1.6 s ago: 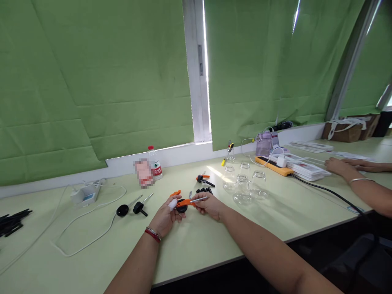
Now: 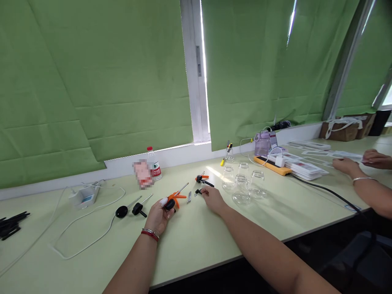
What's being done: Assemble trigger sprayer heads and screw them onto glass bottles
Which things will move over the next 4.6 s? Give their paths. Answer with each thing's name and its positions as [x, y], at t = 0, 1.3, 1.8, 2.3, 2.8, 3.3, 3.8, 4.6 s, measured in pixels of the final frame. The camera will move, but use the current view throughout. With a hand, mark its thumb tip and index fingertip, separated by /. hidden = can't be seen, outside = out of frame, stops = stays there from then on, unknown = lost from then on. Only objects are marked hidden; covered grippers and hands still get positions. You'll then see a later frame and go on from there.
black sprayer head with orange trigger and dip tube: [170, 203] [170, 204] [171, 204] [171, 204] [177, 206] [179, 207] [185, 208] [186, 209]
left hand: [168, 199]/[169, 200] [169, 198]/[170, 200] [169, 198]/[170, 200] [170, 198]/[171, 200] [176, 200]/[180, 196] [180, 201]/[185, 196] [184, 207]/[188, 199] [186, 209]/[190, 200]
right hand: [204, 194]/[200, 194] [195, 213]/[188, 210] [193, 218]/[186, 220] [191, 219]/[186, 222] [186, 224]/[178, 222] [186, 212]/[178, 208] [192, 199]/[186, 195] [189, 199]/[185, 198]

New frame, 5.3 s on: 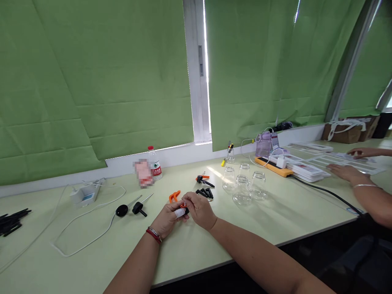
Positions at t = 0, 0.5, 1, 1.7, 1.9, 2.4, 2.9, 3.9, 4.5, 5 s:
black sprayer head with orange trigger and dip tube: [185, 210] [185, 210] [185, 210] [184, 208] [184, 208] [183, 208] [182, 208] [180, 202] [178, 208] [176, 205]
left hand: [187, 209]/[191, 202] [187, 210]/[191, 203] [187, 210]/[191, 205] [185, 208]/[189, 201] [185, 207]/[188, 200] [184, 207]/[188, 200] [184, 207]/[187, 199] [176, 201]/[178, 194] [185, 206]/[183, 205] [182, 204]/[181, 204]
right hand: [187, 200]/[184, 201] [186, 200]/[183, 201] [184, 201]/[179, 200] [185, 200]/[181, 200] [185, 200]/[180, 199] [186, 204]/[175, 202] [186, 205]/[176, 203] [184, 212]/[181, 214] [187, 216]/[182, 220] [186, 215]/[187, 220]

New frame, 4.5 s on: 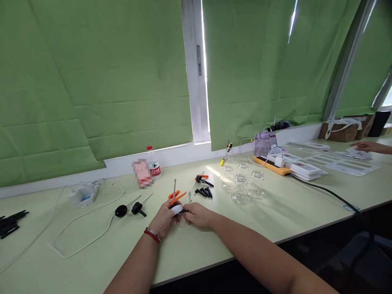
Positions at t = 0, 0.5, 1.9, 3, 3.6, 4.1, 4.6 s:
black plastic sprayer handle: hidden hidden [211, 187] [190, 205] [189, 207] stops
left hand: [184, 206]/[182, 204] [182, 204]/[180, 204] [181, 204]/[178, 204] [177, 200]/[176, 202] [182, 211]/[178, 201] stops
right hand: [187, 215]/[182, 220] [185, 214]/[186, 220] [216, 193]/[213, 190] [194, 207]/[188, 206] [193, 207]/[188, 208] [191, 210]/[187, 208] [191, 211]/[187, 210]

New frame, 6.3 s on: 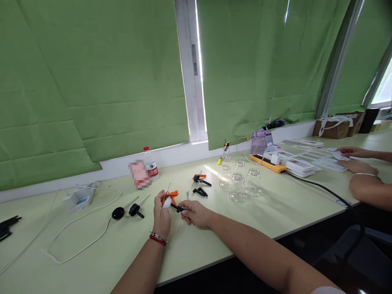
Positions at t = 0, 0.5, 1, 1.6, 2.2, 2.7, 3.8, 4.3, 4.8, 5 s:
black sprayer head with orange trigger and dip tube: [168, 203] [172, 198] [174, 196] [178, 196] [180, 198] [181, 200] [181, 206] [183, 211] stops
black plastic sprayer handle: [181, 209] [180, 205] [183, 209] [185, 213] [187, 216] [188, 216] [187, 217] stops
left hand: [169, 197]/[166, 192] [182, 206]/[169, 186] [189, 215]/[174, 189] [190, 220]/[177, 187] [193, 225]/[178, 187] [193, 221]/[182, 189] [190, 222]/[182, 192] [193, 226]/[187, 196] stops
right hand: [182, 214]/[178, 212] [182, 210]/[179, 208] [184, 209]/[181, 209] [185, 210]/[181, 211] [185, 210]/[182, 212] [185, 210]/[181, 212] [198, 202]/[193, 198] [197, 201]/[194, 200] [197, 202]/[195, 203] [198, 203]/[196, 204]

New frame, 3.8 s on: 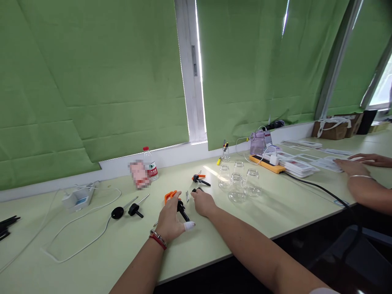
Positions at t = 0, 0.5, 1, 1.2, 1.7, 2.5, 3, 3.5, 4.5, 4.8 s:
black sprayer head with orange trigger and dip tube: [180, 206] [183, 211] [182, 213] stops
left hand: [189, 222]/[181, 192] [192, 226]/[186, 196] [191, 225]/[186, 198] [190, 225]/[186, 199] stops
right hand: [197, 202]/[193, 198] [196, 201]/[194, 200] [196, 202]/[194, 203] [197, 203]/[195, 204] [189, 209]/[186, 207] [187, 215]/[185, 216] [186, 216]/[183, 218] [185, 215]/[183, 218] [186, 218]/[187, 219] [186, 218]/[189, 219]

